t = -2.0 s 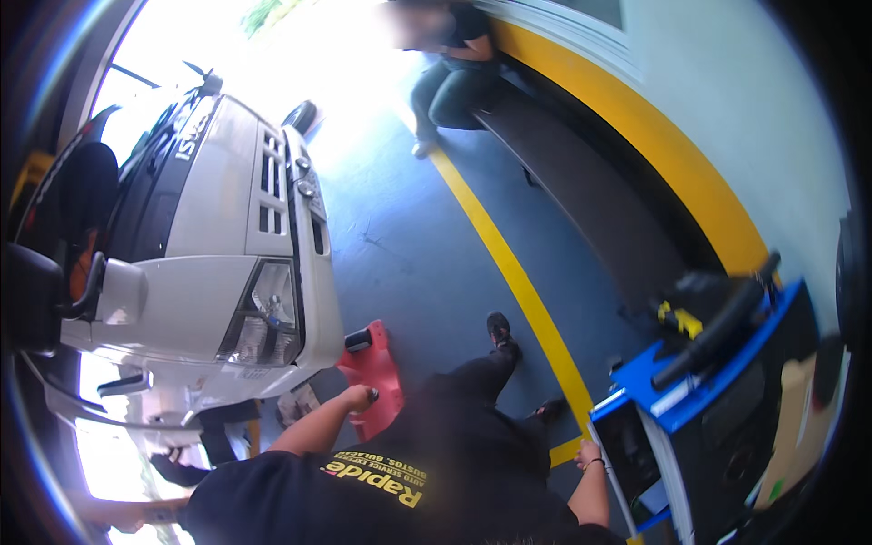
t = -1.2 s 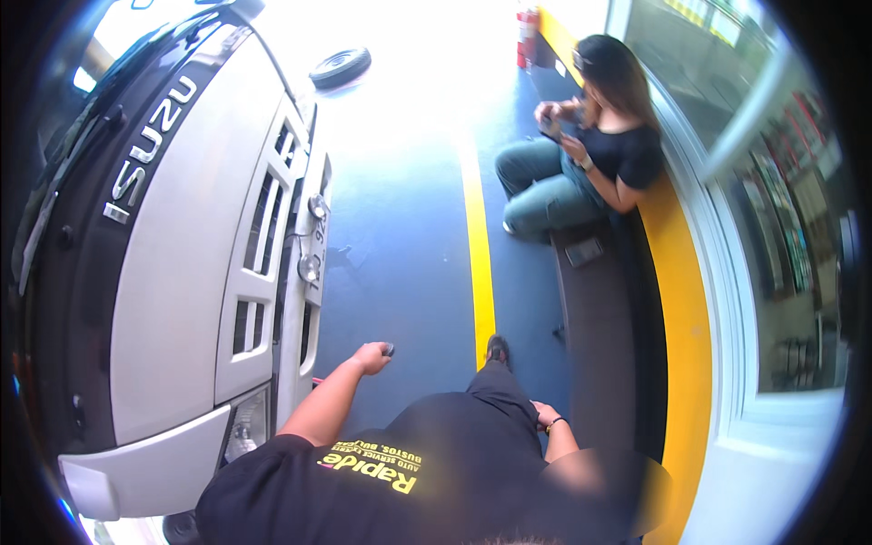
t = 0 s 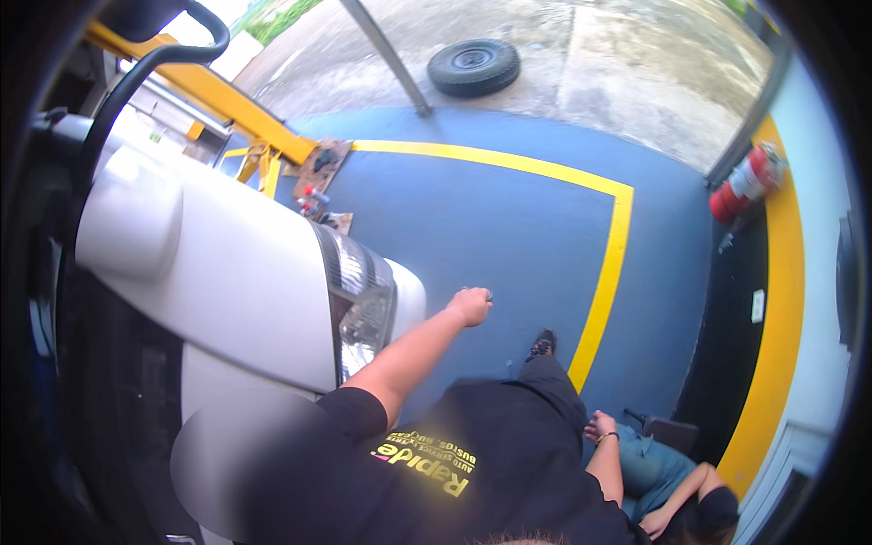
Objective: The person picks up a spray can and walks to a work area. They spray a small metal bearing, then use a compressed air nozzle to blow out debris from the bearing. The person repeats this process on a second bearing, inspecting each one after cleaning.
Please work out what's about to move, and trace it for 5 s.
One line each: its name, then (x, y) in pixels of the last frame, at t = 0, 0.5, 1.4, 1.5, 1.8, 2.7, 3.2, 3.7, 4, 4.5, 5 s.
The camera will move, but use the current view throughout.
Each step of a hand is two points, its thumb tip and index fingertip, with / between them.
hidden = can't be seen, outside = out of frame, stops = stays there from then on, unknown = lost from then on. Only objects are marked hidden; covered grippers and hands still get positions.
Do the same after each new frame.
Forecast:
silver and blue spray can: hidden (320, 210) (320, 210) (320, 210) (320, 210) (321, 201) (322, 192) (312, 196) stops
left hand: (487, 304)/(483, 303) (445, 253)/(438, 260) (379, 222)/(385, 233) (378, 225)/(383, 234) (346, 217)/(350, 222) (341, 173)/(346, 176) stops
right hand: (596, 410)/(592, 413) (578, 215)/(578, 222) (454, 71)/(459, 74) (436, 69)/(440, 72) (354, 116)/(356, 116) (324, 198)/(318, 198) (326, 192)/(320, 191) (308, 205)/(301, 207) (295, 197)/(289, 195) (314, 199)/(307, 201) (327, 191)/(318, 195)

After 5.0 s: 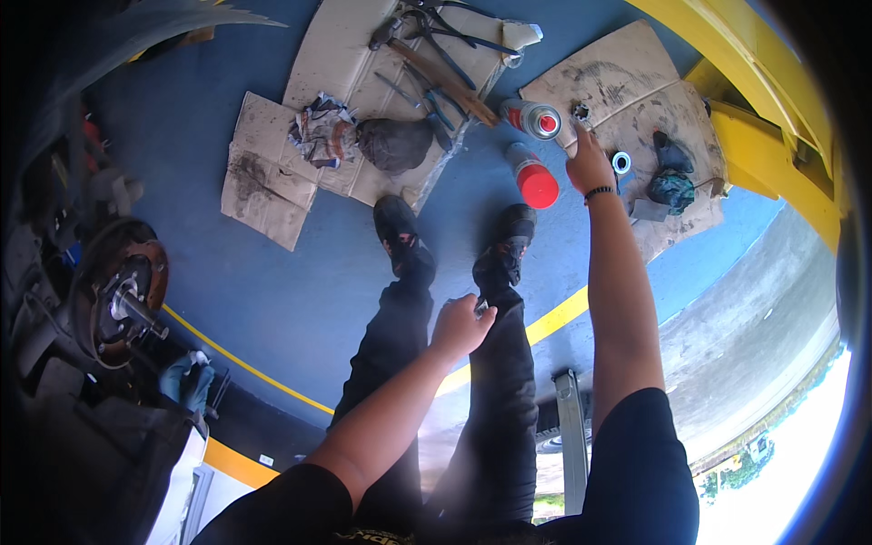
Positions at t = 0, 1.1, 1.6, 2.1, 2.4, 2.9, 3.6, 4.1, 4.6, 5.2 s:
small metal roller bearing: (481, 307) (357, 323) hidden hidden hidden hidden hidden hidden hidden hidden
silver and blue spray can: (525, 162) (565, 522) outside (720, 505) (773, 461) (822, 400) hidden hidden hidden hidden
red plastic cap: (538, 187) (609, 510) outside (634, 513) (738, 468) hidden hidden hidden hidden hidden
left hand: (495, 309)/(475, 314) (388, 344)/(371, 328) (577, 413)/(574, 384) (755, 354)/(746, 334) (823, 335)/(818, 324) (821, 308)/(810, 301) unknown
right hand: (550, 166)/(566, 123) (595, 502)/(585, 482) outside/(594, 534) (628, 501)/(621, 491) (712, 475)/(703, 467) (828, 368)/(818, 371) unknown

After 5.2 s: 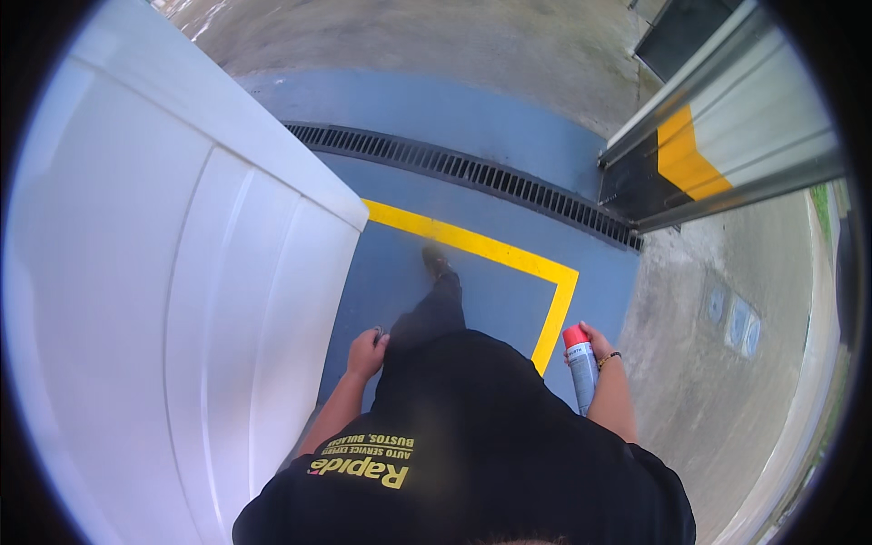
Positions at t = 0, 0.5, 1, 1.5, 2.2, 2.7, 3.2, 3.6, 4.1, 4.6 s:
small metal roller bearing: (377, 335) (389, 91) hidden hidden hidden hidden (153, 76) (162, 58) (160, 76) (168, 62)
silver and blue spray can: (583, 375) (554, 139) outside outside outside (198, 23) (170, 47) (155, 67) (137, 92) (122, 116)
red plastic cap: (575, 337) (532, 91) outside outside outside (182, 19) (160, 46) (158, 54) (156, 76) (161, 63)
left hand: (388, 338)/(381, 333) (399, 94)/(395, 96) (363, 201)/(365, 212) (306, 111)/(309, 119) (256, 87)/(261, 91) (187, 112)/(187, 117) (154, 73)/(156, 77) (162, 56)/(166, 58) (157, 80)/(161, 77) (164, 67)/(169, 65)
right hand: (581, 321)/(567, 340) (543, 99)/(533, 120) outside/(412, 1) outside outside/(237, 2) (192, 17)/(192, 25) (164, 51)/(168, 52) (156, 62)/(167, 58) (135, 106)/(139, 110) (133, 109)/(137, 108)

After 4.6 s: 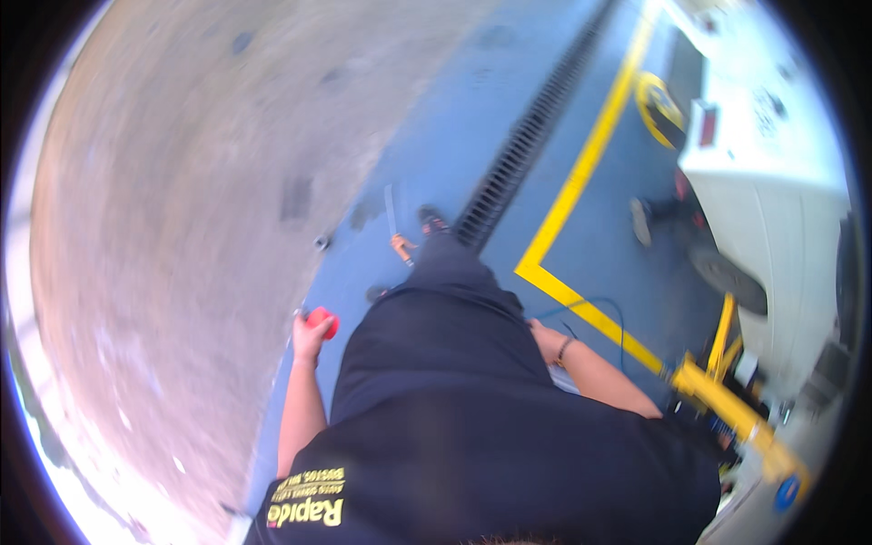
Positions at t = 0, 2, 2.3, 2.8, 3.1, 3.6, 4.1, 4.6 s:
small metal roller bearing: (302, 315) (347, 258) (335, 246) (346, 203) (345, 193) (353, 189) (348, 192) (345, 189)
silver and blue spray can: (561, 377) (403, 147) (398, 158) (393, 174) (385, 197) (375, 193) (375, 198) (369, 194)
red plastic cap: (323, 323) (351, 260) (346, 255) stops
left hand: (331, 317)/(314, 311) (367, 273)/(350, 256) (346, 250)/(338, 247) (333, 203)/(344, 200) (341, 197)/(344, 188) (354, 191)/(358, 187) (339, 191)/(346, 187) (340, 189)/(343, 185)
right hand: (524, 357)/(512, 348) (392, 136)/(397, 114) (402, 155)/(401, 139) (387, 173)/(380, 150) (377, 200)/(364, 185) (373, 198)/(359, 189) stops

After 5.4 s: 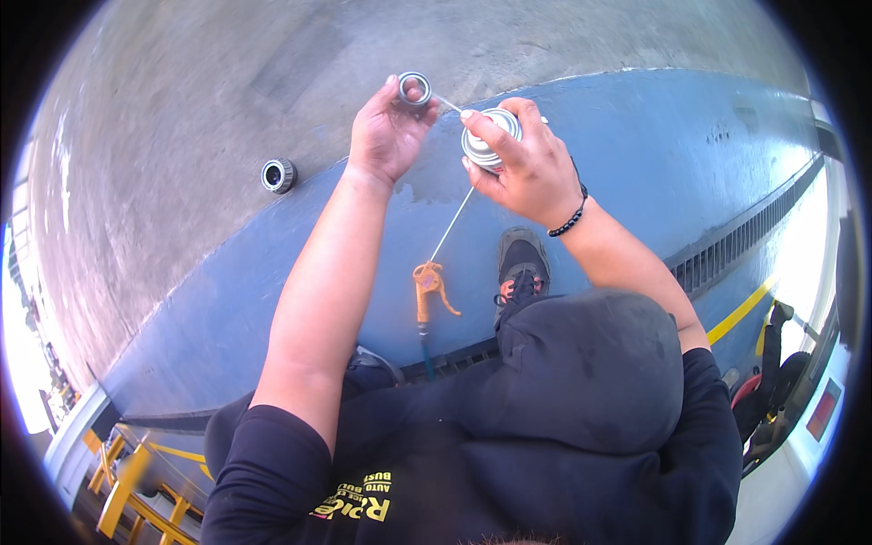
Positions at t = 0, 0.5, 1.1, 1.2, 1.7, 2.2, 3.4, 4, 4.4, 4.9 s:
small metal roller bearing: (413, 90) (410, 67) (411, 74) (418, 74) (408, 81) (404, 83) (410, 120) (375, 175) (326, 197) (328, 190)
silver and blue spray can: (492, 143) (490, 125) (486, 121) (489, 121) (479, 137) (474, 141) (488, 150) (548, 172) (547, 187) (545, 198)
left hand: (386, 79)/(405, 91) (407, 79)/(419, 65) (420, 95)/(419, 82) (423, 97)/(424, 84) (403, 77)/(421, 74) (395, 78)/(412, 75) (416, 116)/(417, 110) (373, 175)/(369, 166) (324, 197)/(320, 196) (295, 181)/(273, 158)
right hand: (472, 164)/(460, 120) (470, 142)/(462, 96) (469, 139)/(459, 94) (469, 136)/(460, 91) (466, 157)/(448, 113) (461, 158)/(442, 117) (478, 169)/(464, 125) (538, 166)/(554, 117) (554, 162)/(578, 104) (534, 191)/(536, 140)

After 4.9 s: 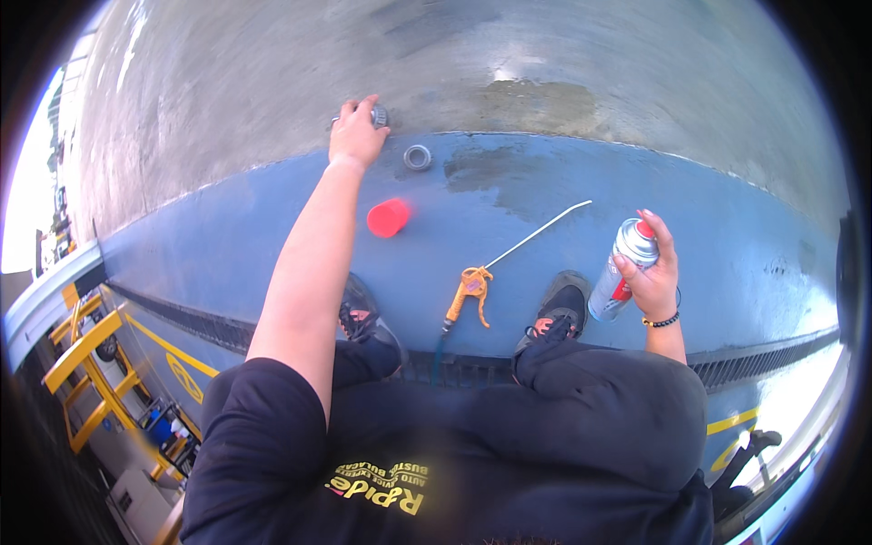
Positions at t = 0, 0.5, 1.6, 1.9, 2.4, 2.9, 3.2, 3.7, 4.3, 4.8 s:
large metal roller bearing: (371, 119) (557, 109) (580, 124) (571, 120) (577, 123) (575, 123) (584, 129) (583, 123) (571, 110) (588, 123)
silver and blue spray can: (623, 268) (602, 201) (596, 195) (604, 198) (600, 212) (608, 208) (606, 205) (593, 217) (605, 221) (614, 218)
left hand: (384, 130)/(371, 97) (519, 72)/(545, 75) (551, 77)/(567, 82) (536, 74)/(560, 78) (556, 76)/(552, 80) (542, 77)/(557, 98) (549, 83)/(578, 107) (542, 78)/(567, 107) (526, 68)/(559, 76) (566, 86)/(576, 87)
right hand: (617, 256)/(640, 212) (578, 211)/(601, 162) (564, 211)/(588, 159) (574, 210)/(600, 162) (566, 225)/(590, 177) (579, 217)/(609, 171) (571, 221)/(598, 172) (565, 231)/(582, 185) (575, 234)/(593, 191) (576, 230)/(598, 190)

